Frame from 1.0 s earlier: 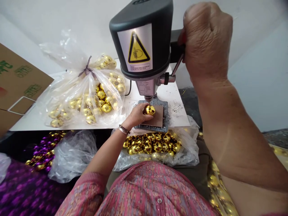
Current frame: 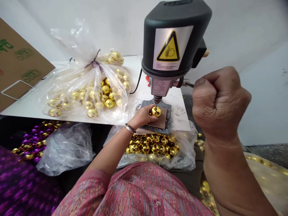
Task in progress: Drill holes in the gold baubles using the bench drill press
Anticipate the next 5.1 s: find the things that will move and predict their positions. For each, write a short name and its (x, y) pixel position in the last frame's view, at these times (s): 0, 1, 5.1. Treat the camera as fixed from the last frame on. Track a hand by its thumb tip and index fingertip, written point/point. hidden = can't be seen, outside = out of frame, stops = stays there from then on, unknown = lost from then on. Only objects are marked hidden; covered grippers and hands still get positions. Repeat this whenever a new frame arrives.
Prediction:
drill press feed lever with red knob: (197, 88) (191, 102) (206, 53)
right hand: (203, 81)/(198, 87) (188, 103)/(186, 105) (224, 12)/(213, 36)

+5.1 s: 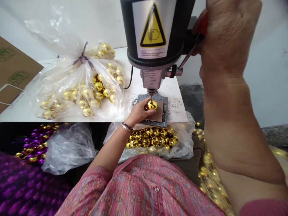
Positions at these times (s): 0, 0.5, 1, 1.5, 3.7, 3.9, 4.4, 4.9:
drill press feed lever with red knob: (199, 36) (193, 82) (185, 90) (179, 94) (197, 38) (195, 43) (192, 45) (195, 45)
gold faceted bauble: hidden hidden hidden hidden (132, 108) (138, 106) (148, 105) (151, 106)
left hand: (155, 111)/(153, 99) (155, 112)/(154, 100) (155, 112)/(154, 103) (154, 111)/(154, 105) (132, 109)/(133, 102) (140, 110)/(139, 101) (150, 110)/(148, 101) (153, 112)/(152, 101)
right hand: outside/(206, 14) (190, 83)/(189, 87) (183, 95)/(180, 96) (181, 101)/(178, 100) outside/(206, 23) outside/(211, 20) outside/(212, 18) outside/(216, 23)

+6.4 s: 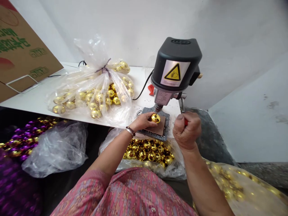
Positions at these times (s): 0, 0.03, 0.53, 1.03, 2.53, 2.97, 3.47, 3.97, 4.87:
drill press feed lever with red knob: (184, 114) (184, 114) (199, 89) (195, 91) (192, 96) (193, 96) (191, 97) (192, 97) (193, 96)
gold faceted bauble: (155, 119) (155, 119) (148, 131) hidden hidden hidden hidden hidden hidden
gold faceted bauble: hidden hidden hidden hidden (101, 121) (131, 115) (125, 117) (131, 131) (142, 159)
left hand: (157, 125)/(158, 117) (157, 125)/(158, 117) (149, 140)/(151, 127) (133, 142)/(137, 139) (109, 119)/(97, 114) (133, 117)/(131, 110) (130, 118)/(122, 109) unknown
right hand: (181, 116)/(181, 116) (181, 116)/(181, 116) (208, 71)/(203, 82) (201, 80)/(202, 85) (199, 81)/(197, 91) (199, 84)/(199, 93) (199, 86)/(199, 94) stops

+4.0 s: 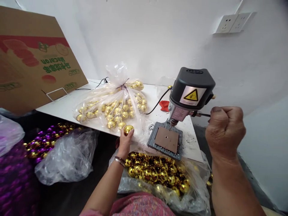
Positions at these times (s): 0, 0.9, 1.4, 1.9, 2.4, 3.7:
gold faceted bauble: (143, 144) (153, 179) (155, 177) (152, 171) (162, 132) (168, 133)

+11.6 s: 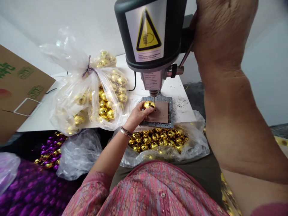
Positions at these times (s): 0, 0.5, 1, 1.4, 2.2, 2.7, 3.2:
drill press feed lever with red knob: (193, 39) (192, 40) (192, 31) stops
gold faceted bauble: (149, 107) (155, 107) (155, 107) (155, 109) (154, 105) (154, 105) (152, 108)
left hand: (154, 108)/(151, 106) (159, 112)/(154, 101) (159, 112)/(155, 103) (159, 114)/(154, 104) (157, 109)/(151, 99) (156, 111)/(152, 101) (154, 113)/(152, 101)
right hand: outside/(194, 9) outside/(213, 11) unknown

